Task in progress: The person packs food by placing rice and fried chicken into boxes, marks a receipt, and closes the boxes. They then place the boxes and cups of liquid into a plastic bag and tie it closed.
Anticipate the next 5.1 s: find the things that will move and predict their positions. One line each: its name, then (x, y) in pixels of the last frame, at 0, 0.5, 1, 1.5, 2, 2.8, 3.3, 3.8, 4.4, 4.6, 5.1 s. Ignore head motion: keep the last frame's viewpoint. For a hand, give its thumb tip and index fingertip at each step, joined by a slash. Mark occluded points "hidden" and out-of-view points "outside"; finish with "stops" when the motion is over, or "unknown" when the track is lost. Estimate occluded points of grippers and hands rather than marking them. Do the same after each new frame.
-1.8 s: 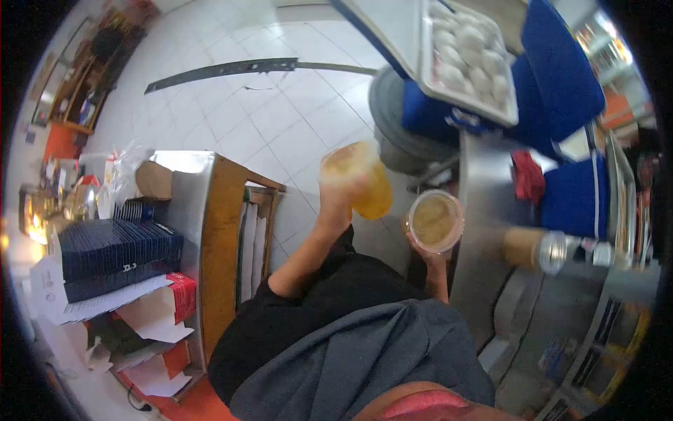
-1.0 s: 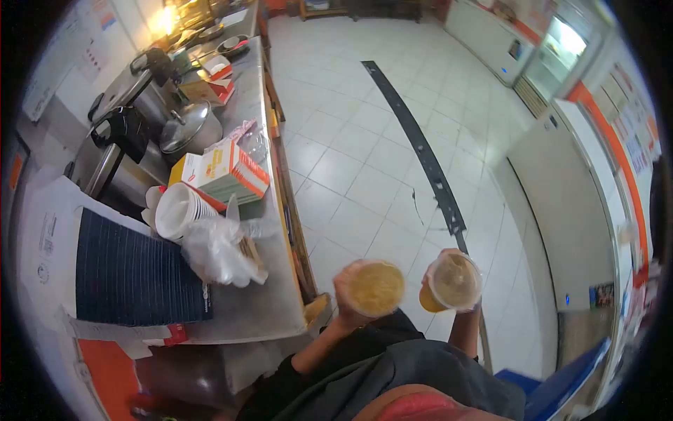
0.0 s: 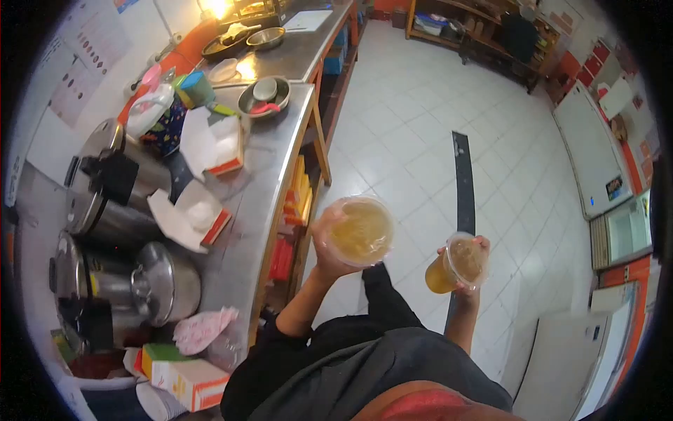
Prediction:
lidded plastic cup of iced tea: (359, 232) (350, 68) (357, 17) outside outside outside outside outside outside stops
lidded plastic cup of iced tea: (457, 264) (397, 34) (388, 9) outside outside outside outside outside stops
left hand: (382, 250)/(340, 219) (363, 50)/(338, 54) (365, 10)/(347, 7) outside outside outside outside outside outside outside (363, 6)/(362, 7)
right hand: (454, 282)/(474, 238) (393, 55)/(405, 40) (387, 20)/(397, 17) outside outside outside outside outside outside outside outside

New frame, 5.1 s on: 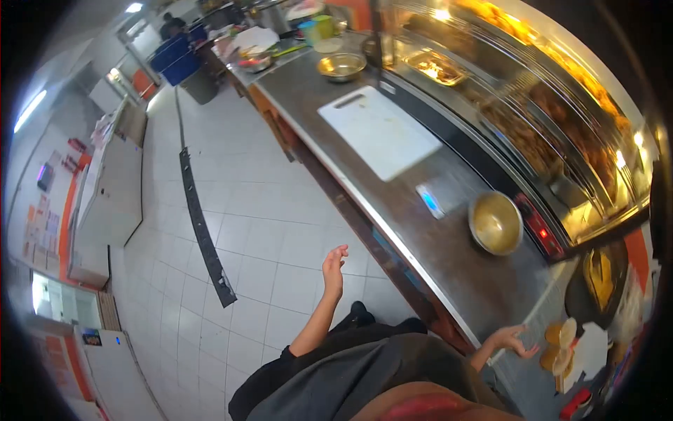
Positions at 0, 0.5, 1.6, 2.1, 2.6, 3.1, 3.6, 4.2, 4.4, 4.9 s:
printed paper meal box: hidden hidden (254, 48) (252, 25) (303, 83) (360, 108) (382, 101) stops
printed paper meal box: hidden hidden (269, 56) (291, 34) (353, 138) (425, 131) stops
paper-wrapped rice ball: hidden hidden hidden hidden (302, 88) (359, 109) (371, 99) stops
clear plastic glove: (390, 45) (390, 45) (390, 45) (390, 45) (390, 45) (390, 45) (390, 45) (390, 38) (369, 27) (346, 48)
left hand: (349, 253)/(346, 247) (298, 116)/(301, 113) (245, 58)/(245, 58) (239, 34)/(239, 36) (290, 68)/(293, 71) (342, 90)/(345, 93) (362, 85)/(358, 96) (383, 31)/(383, 30) (356, 26)/(355, 23) (337, 54)/(335, 51)
right hand: (528, 322)/(536, 345) (383, 126)/(385, 121) (276, 47)/(279, 44) (295, 29)/(300, 26) (353, 145)/(362, 147) (374, 99)/(378, 92) (362, 94)/(381, 97) (335, 51)/(338, 46) (349, 35)/(350, 30) (355, 44)/(347, 45)

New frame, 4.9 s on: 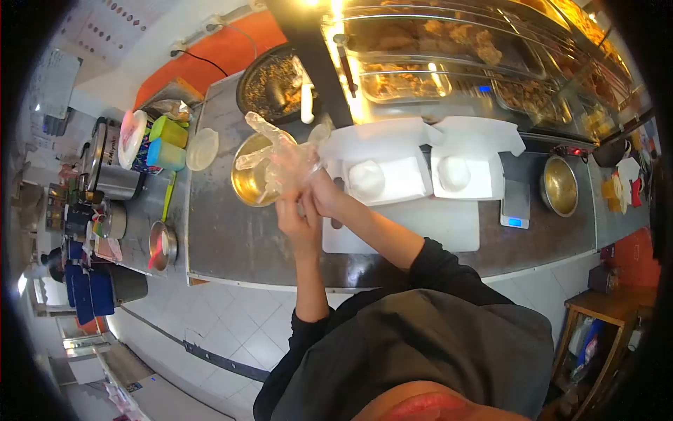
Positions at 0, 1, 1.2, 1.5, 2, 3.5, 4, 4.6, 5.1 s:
clear plastic glove: (284, 158) (564, 196) (557, 199) (560, 205) (547, 175) hidden hidden (489, 100) (405, 177)
sliding glass warmer door with handle: (345, 65) (350, 58) (402, 54) (524, 68) (554, 82) stops
piece of fried chicken: hidden hidden hidden hidden hidden hidden hidden (472, 54) (402, 161)
left hand: (308, 192)/(301, 191) (378, 56)/(339, 51) (431, 57)/(395, 45) (537, 84)/(520, 49) unknown
right hand: (309, 148)/(280, 152) (589, 174)/(583, 166) (582, 176)/(575, 167) (581, 184)/(575, 175) (554, 155)/(547, 138) unknown

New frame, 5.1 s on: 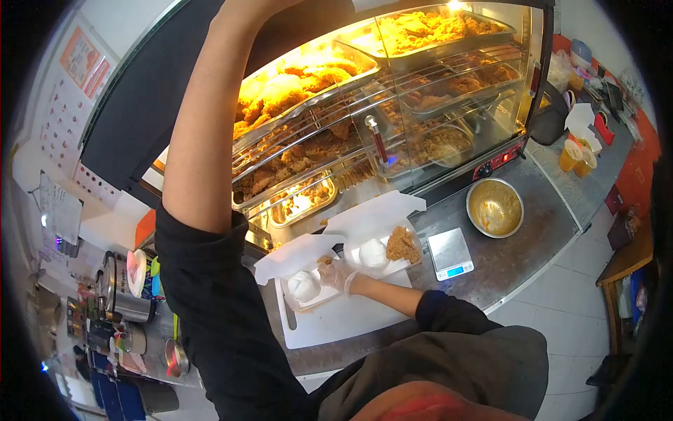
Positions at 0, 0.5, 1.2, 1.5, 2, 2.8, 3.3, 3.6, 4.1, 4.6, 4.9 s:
printed paper meal box: (307, 278) (307, 278) (307, 278) (307, 278) (307, 278) (307, 278) (307, 278) (313, 277) (313, 278) (396, 289) (527, 264)
printed paper meal box: (381, 244) (381, 244) (381, 244) (381, 244) (381, 244) (381, 244) (381, 244) (379, 249) (378, 255) (488, 289) (583, 273)
paper-wrapped rice ball: (304, 286) (304, 286) (304, 286) (304, 286) (304, 286) (304, 286) (304, 286) (304, 286) (302, 284) (380, 294) (522, 262)
clear plastic glove: (336, 274) (365, 247) (256, 282) (196, 231) hidden hidden hidden hidden hidden hidden hidden
sliding glass warmer door with handle: (377, 141) (377, 141) (377, 141) (378, 141) (317, 169) (219, 237) hidden hidden hidden hidden hidden
piece of fried chicken: (403, 245) (403, 245) (403, 245) (403, 245) (403, 245) (403, 245) (403, 245) (403, 245) (385, 255) (521, 291) (606, 273)
piece of fried chicken: (326, 263) (332, 269) (332, 269) (332, 269) (332, 269) (332, 269) (332, 269) (332, 269) (337, 268) (415, 290) (530, 270)
paper receipt: outside outside outside hidden hidden hidden hidden (289, 262) hidden hidden hidden
left hand: outside outside (238, 247)/(213, 252) (197, 229)/(190, 237) (224, 232)/(219, 231) (201, 251)/(195, 240) (413, 81)/(409, 39) (290, 283)/(282, 293) (282, 280)/(284, 282) (354, 278)/(350, 285) (509, 243)/(497, 251)
right hand: (327, 280)/(328, 278) (381, 235)/(381, 183) (271, 305)/(264, 268) (358, 172)/(370, 147) (314, 178)/(317, 173) (238, 265)/(231, 244) (426, 265)/(426, 256) (414, 243)/(420, 234) (410, 232)/(413, 240) (531, 276)/(522, 278) (607, 269)/(598, 272)

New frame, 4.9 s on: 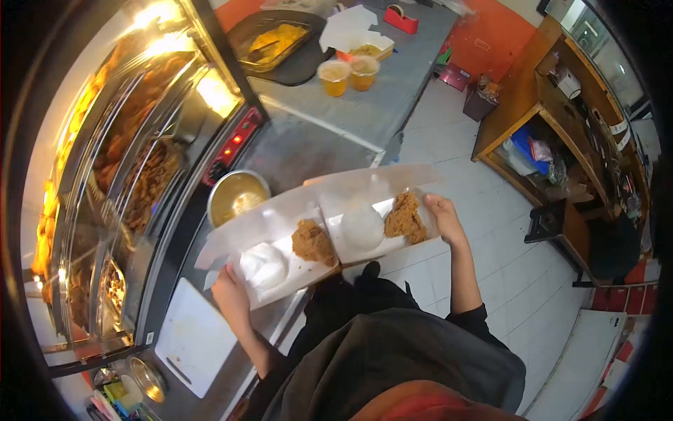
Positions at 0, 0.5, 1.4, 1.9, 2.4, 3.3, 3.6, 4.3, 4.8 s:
printed paper meal box: (282, 256) (394, 116) (417, 40) (403, 25) stops
printed paper meal box: (379, 221) (436, 98) (424, 24) (408, 10) stops
paper-wrapped rice ball: (263, 266) (382, 130) (409, 43) (397, 27) stops
piece of fried chicken: (405, 218) (451, 93) (427, 19) (414, 8) stops
piece of fried chicken: (312, 242) (401, 125) (423, 46) (408, 31) (411, 23) stops
paper receipt: hidden hidden hidden (384, 31) (419, 46) (410, 56) stops
blue ballpoint pen: hidden hidden (395, 32) (395, 32) (395, 32) (418, 47) (427, 51) stops
left hand: (229, 262)/(232, 269) (363, 122)/(359, 134) (397, 34)/(400, 41) (393, 21)/(387, 24) (429, 41)/(411, 33) (408, 50)/(406, 52) (416, 53)/(416, 53) (420, 54)/(421, 55) (415, 57)/(417, 58)
right hand: (425, 194)/(415, 200) (456, 77)/(451, 84) (424, 9)/(423, 15) outside/(413, 1) (429, 43)/(422, 39) (423, 59)/(403, 42) stops

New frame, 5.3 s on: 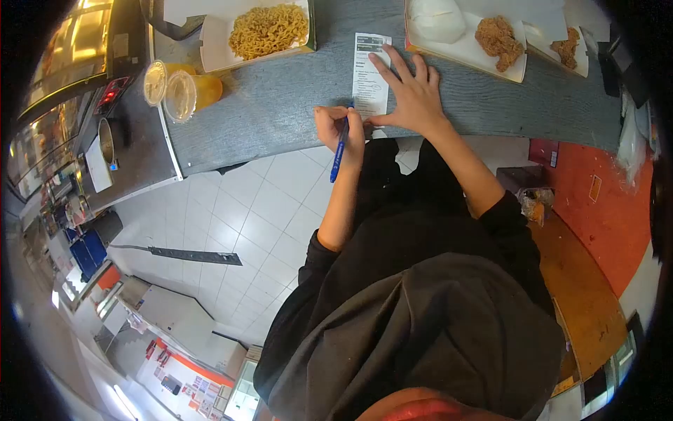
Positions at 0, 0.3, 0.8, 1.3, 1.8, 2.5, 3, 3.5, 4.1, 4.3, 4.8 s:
printed paper meal box: (466, 33) (466, 33) (466, 33) (466, 33) (466, 33) (466, 33) (466, 33) (466, 33) (454, 27) (443, 38) (448, 35)
paper-wrapped rice ball: (437, 19) (437, 19) (437, 19) (437, 19) (437, 19) (437, 19) (437, 19) (437, 19) (437, 19) (432, 25) (420, 39)
piece of fried chicken: (498, 41) (498, 41) (498, 41) (498, 41) (498, 41) (498, 41) (498, 41) (498, 41) (498, 41) (494, 45) (481, 55)
paper receipt: (370, 77) (370, 77) (368, 79) (369, 79) (370, 79) (371, 79) (375, 75) (397, 92) stops
blue ballpoint pen: (341, 146) (343, 142) (340, 136) (337, 145) (324, 153) (328, 115) (314, 137) (403, 93) stops
left hand: (352, 108)/(347, 116) (355, 108)/(350, 115) (353, 103)/(348, 110) (350, 109)/(345, 116) (346, 116)/(341, 122) (346, 83)/(338, 89) (344, 101)/(341, 104) outside outside (400, 36)/(405, 21) (391, 18)/outside
right hand: (374, 118)/(374, 57) (374, 118)/(374, 57) (375, 118)/(376, 62) (373, 118)/(379, 63) (374, 121)/(378, 62) (374, 123)/(384, 63) (375, 124)/(382, 60) (540, 42)/(563, 35) (527, 8)/outside (505, 66)/(496, 50) (519, 43)/(508, 26)

